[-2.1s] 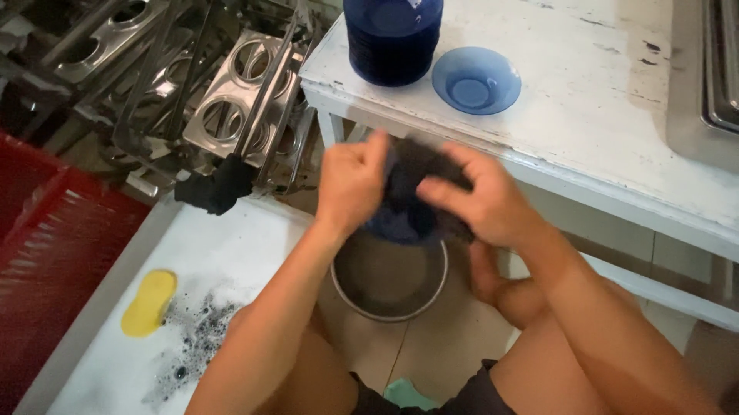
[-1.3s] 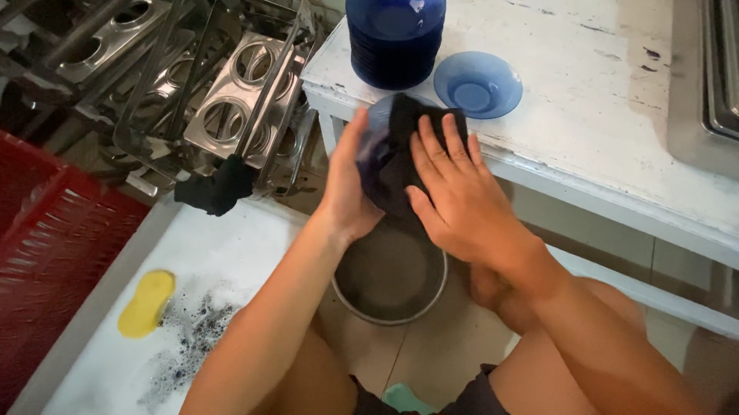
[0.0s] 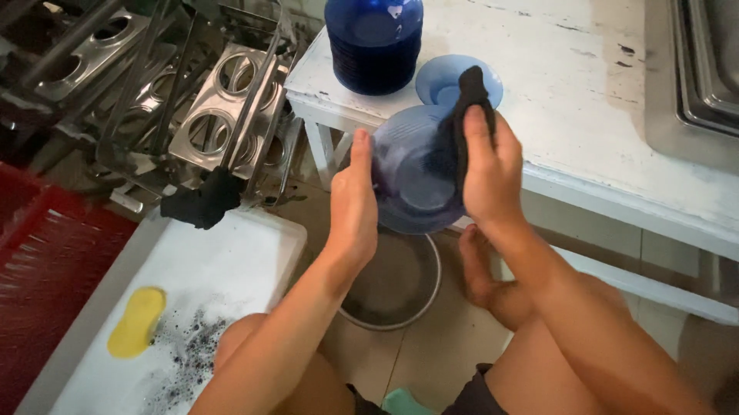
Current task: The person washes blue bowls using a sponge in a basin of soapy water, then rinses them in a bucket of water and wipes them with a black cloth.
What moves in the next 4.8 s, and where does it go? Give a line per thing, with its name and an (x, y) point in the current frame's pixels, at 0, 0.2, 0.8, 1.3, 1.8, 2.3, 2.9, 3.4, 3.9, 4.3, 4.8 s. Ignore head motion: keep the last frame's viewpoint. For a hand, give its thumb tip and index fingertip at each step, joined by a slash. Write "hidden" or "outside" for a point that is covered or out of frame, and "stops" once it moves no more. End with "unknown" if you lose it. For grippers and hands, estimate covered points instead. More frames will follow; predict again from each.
blue glass bowl: (418, 169) (406, 194) (392, 196) (391, 192) (381, 174) (370, 168) (369, 155) (381, 167) (412, 195) (408, 175) (393, 186)
black cloth: (465, 129) (418, 138) (389, 165) (398, 161) (407, 160) (387, 166) (395, 153) (387, 168) (456, 181) (446, 168) (421, 188)
left hand: (370, 130)/(391, 155) (369, 142)/(383, 197) (370, 141)/(398, 173) (357, 137)/(383, 163) (346, 126)/(372, 140) (328, 134)/(360, 137) (319, 128)/(350, 127) (336, 129)/(363, 149) (384, 140)/(383, 201) (361, 126)/(367, 180) (382, 135)/(384, 165)
right hand: (479, 112)/(459, 131) (417, 157)/(413, 126) (396, 182)/(386, 133) (401, 171)/(405, 114) (404, 170)/(413, 113) (388, 190)/(380, 136) (391, 188)/(388, 131) (376, 196)/(373, 143) (439, 139)/(441, 171) (436, 130)/(435, 160) (412, 181)/(418, 184)

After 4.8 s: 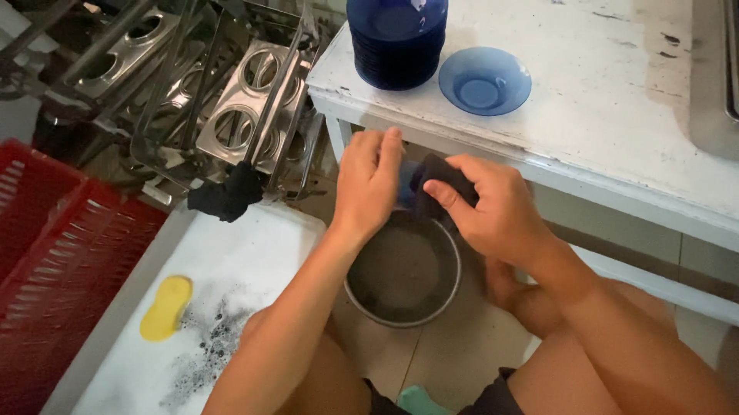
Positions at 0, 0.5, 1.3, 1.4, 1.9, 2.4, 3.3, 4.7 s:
blue glass bowl: (409, 182) (452, 168) (468, 139) (469, 137) (476, 102) (489, 82) stops
black cloth: (440, 184) (473, 193) (538, 133) (542, 133) (567, 141) stops
left hand: (399, 130)/(401, 161) (424, 166)/(417, 162) (450, 134)/(442, 130) (451, 132)/(442, 129) (465, 103)/(450, 108) (484, 94)/(461, 98) (454, 129)/(438, 116) (200, 376)/(327, 264)
right hand: (430, 177)/(435, 181) (475, 200)/(455, 191) (573, 122)/(574, 91) (572, 115)/(576, 90) (524, 120)/(513, 138) (524, 96)/(506, 113) (451, 164)/(454, 155) (321, 240)/(317, 203)

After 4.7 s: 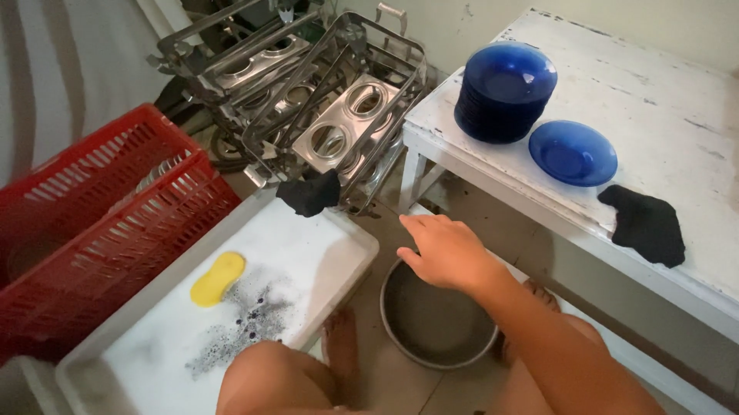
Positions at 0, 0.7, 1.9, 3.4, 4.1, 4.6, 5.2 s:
yellow sponge: (218, 279) (218, 279) (218, 279) (218, 279) (232, 288) (266, 316) (277, 347)
left hand: (454, 272)/(497, 242) (441, 352)/(449, 274) (225, 293)/(203, 280) (156, 358)/(147, 359) (231, 372)/(226, 373) (227, 383)/(228, 384) (226, 379)/(226, 383)
right hand: (402, 250)/(402, 219) (378, 262)/(380, 228) (232, 309)/(238, 304) (191, 337)/(182, 324) (218, 310)/(200, 291) (226, 339)/(235, 305) (236, 368)/(243, 342)

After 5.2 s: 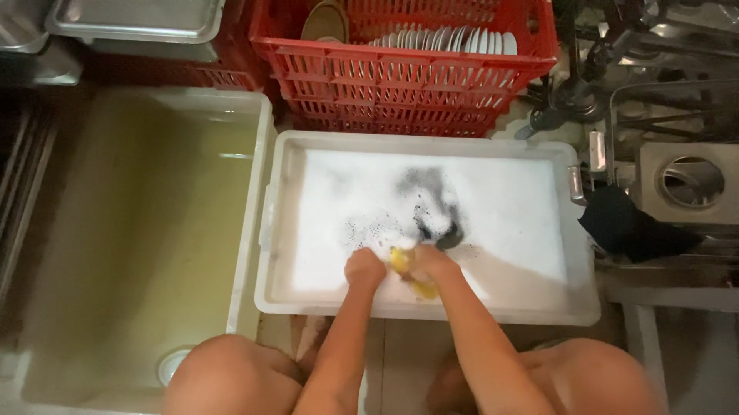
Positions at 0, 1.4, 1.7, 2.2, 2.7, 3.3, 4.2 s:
yellow sponge: (411, 271) (416, 212) (410, 172) (392, 178) (396, 180) (408, 178) (371, 176)
blue glass bowl: hidden (363, 233) (390, 220) (390, 180) (403, 174) (385, 170) (386, 178)
left hand: (374, 265)/(369, 265) (339, 220)/(335, 225) (355, 193)/(381, 201) (336, 144)/(358, 141) (356, 139)/(384, 149) (337, 134)/(362, 147) (335, 141)/(356, 149)
right hand: (401, 278)/(414, 258) (403, 239)/(429, 209) (411, 219)/(414, 175) (407, 235)/(384, 199) (407, 218)/(393, 186) (420, 212)/(407, 193) (360, 249)/(366, 175)

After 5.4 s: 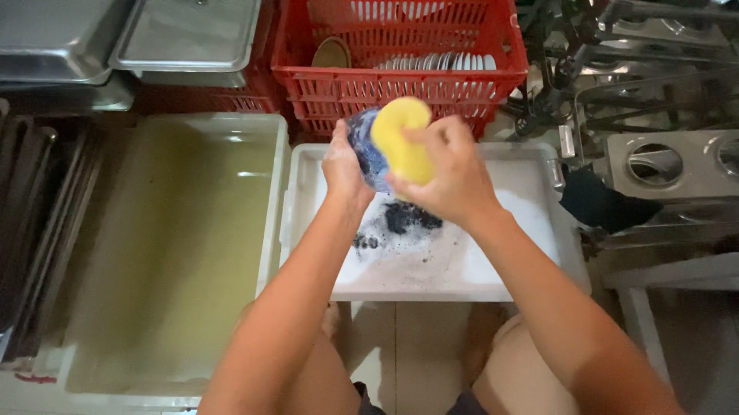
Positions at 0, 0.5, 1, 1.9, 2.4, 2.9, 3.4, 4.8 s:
yellow sponge: (403, 141) (402, 152) (439, 153) (419, 157) (416, 145) (397, 151) (396, 156) (418, 164)
blue glass bowl: (375, 149) (400, 166) (425, 183) (416, 188) (393, 163) (381, 154) (381, 170) (417, 163)
left hand: (345, 119)/(367, 130) (380, 140)/(397, 147) (398, 138)/(400, 147) (385, 149)/(395, 152) (362, 131)/(381, 139) (340, 126)/(379, 139) (359, 134)/(392, 150) (369, 124)/(379, 146)
right hand: (395, 177)/(408, 132) (398, 172)/(394, 136) (441, 139)/(442, 112) (410, 154)/(412, 120) (417, 163)/(406, 128) (401, 180)/(391, 140) (389, 182)/(383, 148) (443, 127)/(408, 140)

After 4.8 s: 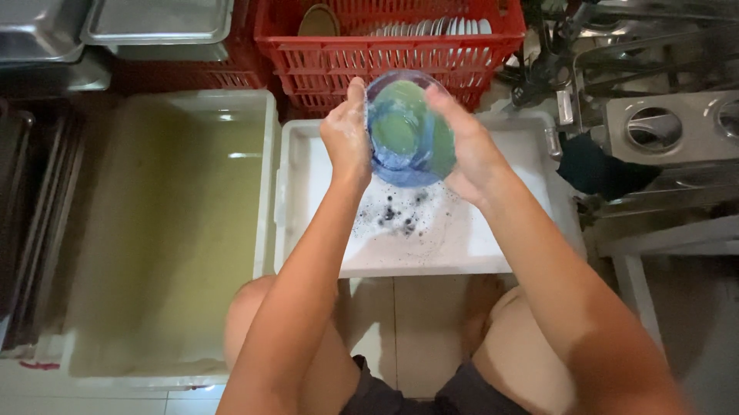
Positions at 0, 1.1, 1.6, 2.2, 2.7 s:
yellow sponge: (410, 127) (407, 142) (401, 139) (400, 144) (428, 101)
blue glass bowl: (409, 128) (427, 130) (428, 138) (430, 142) (418, 140)
left hand: (357, 89)/(369, 113) (375, 97)/(422, 109) (376, 112)/(422, 121) (378, 108)/(423, 119) (380, 106)/(425, 104)
right hand: (434, 84)/(399, 102) (394, 155)/(396, 131) (394, 155)/(396, 135) (405, 158)/(410, 152) (408, 118)/(429, 89)

